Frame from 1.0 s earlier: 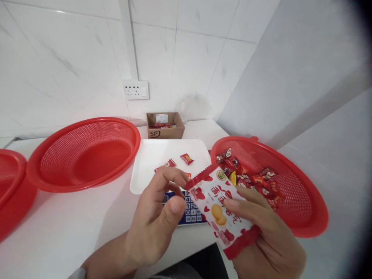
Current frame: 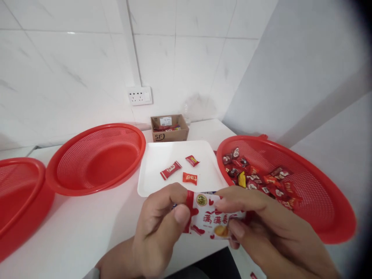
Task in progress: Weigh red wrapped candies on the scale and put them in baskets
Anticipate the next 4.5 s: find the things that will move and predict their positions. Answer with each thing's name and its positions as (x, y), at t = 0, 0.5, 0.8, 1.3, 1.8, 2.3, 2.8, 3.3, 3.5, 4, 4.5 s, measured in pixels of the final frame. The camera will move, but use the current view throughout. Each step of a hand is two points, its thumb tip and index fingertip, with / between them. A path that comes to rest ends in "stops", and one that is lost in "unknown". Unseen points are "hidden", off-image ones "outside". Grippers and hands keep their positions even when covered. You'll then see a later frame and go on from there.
red and white snack packet with hearts: (216, 215) (217, 219) (218, 218) (219, 219) (217, 219) (216, 217) (211, 210) (212, 208) (213, 209) (217, 213) (219, 215)
left hand: (175, 211)/(188, 218) (176, 214)/(184, 233) (176, 215)/(182, 231) (176, 215)/(182, 231) (193, 217)/(197, 229) (191, 215)/(194, 229) (175, 195)/(181, 212) (178, 193)/(179, 211) (182, 199)/(176, 217) (186, 199)/(179, 219) (186, 202)/(184, 225)
right hand: (226, 216)/(217, 206) (230, 220)/(222, 208) (230, 220)/(220, 210) (229, 218)/(222, 204) (226, 221)/(220, 197) (225, 217)/(227, 181) (231, 216)/(217, 235) (240, 210)/(230, 245) (241, 211)/(237, 250) (239, 214)/(239, 253) (235, 207)/(238, 244)

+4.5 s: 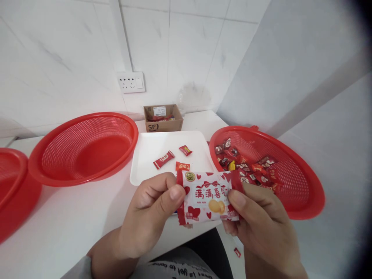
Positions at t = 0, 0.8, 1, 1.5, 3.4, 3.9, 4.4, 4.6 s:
red and white snack packet with hearts: (209, 197) (204, 191) (199, 183) (198, 199) (201, 198) stops
left hand: (176, 186)/(174, 208) (187, 204)/(193, 180) (180, 191)/(183, 181) (166, 180)/(169, 166) (176, 196)/(184, 185) stops
right hand: (224, 189)/(225, 222) (224, 179)/(225, 220) (247, 188)/(219, 192) (216, 194)/(216, 213) unknown

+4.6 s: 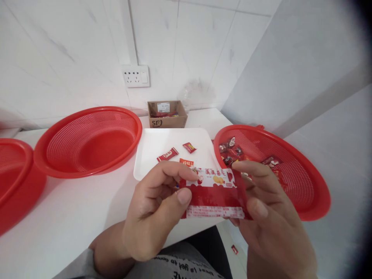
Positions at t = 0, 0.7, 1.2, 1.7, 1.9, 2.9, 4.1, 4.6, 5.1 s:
left hand: (183, 189)/(193, 181) (187, 192)/(196, 182) (196, 200)/(200, 182) (201, 209)/(210, 188) (201, 203)/(212, 190) (202, 211)/(219, 190) (198, 207)/(213, 188) (199, 207)/(213, 192) (197, 208)/(213, 194)
right hand: (246, 195)/(236, 166) (227, 206)/(230, 180) (222, 205)/(232, 177) (223, 201)/(233, 184) (222, 200)/(232, 187) (227, 204)/(233, 192) (225, 208)/(235, 191) (223, 211)/(234, 188) (222, 210)/(237, 187)

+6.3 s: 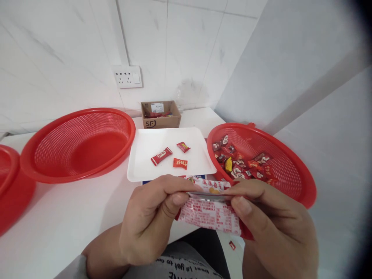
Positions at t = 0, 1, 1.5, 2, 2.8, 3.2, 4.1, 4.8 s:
red and white snack packet with hearts: (212, 206) (205, 201) (208, 201) (208, 202) (208, 201) (206, 200) (197, 185) (189, 171)
left hand: (183, 196)/(203, 191) (179, 190)/(189, 171) (180, 189)/(190, 169) (181, 188)/(186, 166) (179, 184)/(183, 162) (179, 184)/(184, 164) (176, 174)/(186, 163) (188, 164)/(185, 168)
right hand: (231, 195)/(227, 195) (219, 181)/(223, 194) (222, 183)/(232, 186) (224, 182)/(236, 184) (232, 179)/(241, 179) (230, 179)/(238, 176) (212, 188)/(215, 173) (199, 176)/(192, 178)

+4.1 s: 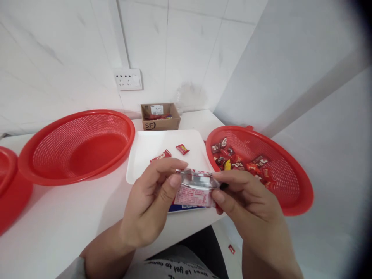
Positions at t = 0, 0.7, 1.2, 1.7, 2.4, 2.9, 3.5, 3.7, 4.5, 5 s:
red and white snack packet with hearts: (196, 189) (189, 174) (187, 182) (187, 159) stops
dark red candy with white label: hidden hidden hidden hidden hidden (243, 143) (209, 170) (213, 172) (172, 155) (171, 152)
dark red candy with white label: hidden hidden hidden hidden hidden (245, 148) (226, 169) (230, 171) (212, 168) (189, 176)
left hand: (175, 177)/(185, 167) (187, 167)/(184, 171) (183, 183)/(183, 178) (185, 178)/(185, 161) (198, 194)/(204, 177) (200, 189)/(204, 174) (194, 165)/(195, 184) (191, 167)/(199, 190) (170, 153)/(166, 152) (186, 170)/(186, 174)
right hand: (211, 191)/(213, 177) (198, 179)/(191, 181) (192, 187)/(188, 176) (190, 173)/(183, 164) (237, 179)/(223, 159) (238, 147)/(234, 134) (214, 169)/(211, 174) (217, 168)/(221, 181) (207, 167)/(207, 156) (192, 179)/(189, 165)

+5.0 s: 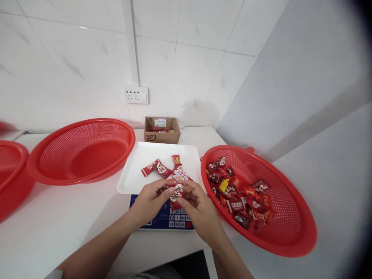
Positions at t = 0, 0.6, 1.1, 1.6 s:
dark red candy with white label: (177, 193) (169, 161) stops
left hand: (174, 186)/(175, 191) (159, 185)/(162, 179) (167, 186)/(168, 170) (161, 184)/(161, 167)
right hand: (179, 197)/(179, 181) (175, 167)/(167, 160) (174, 172)/(170, 164) (179, 178)/(176, 171)

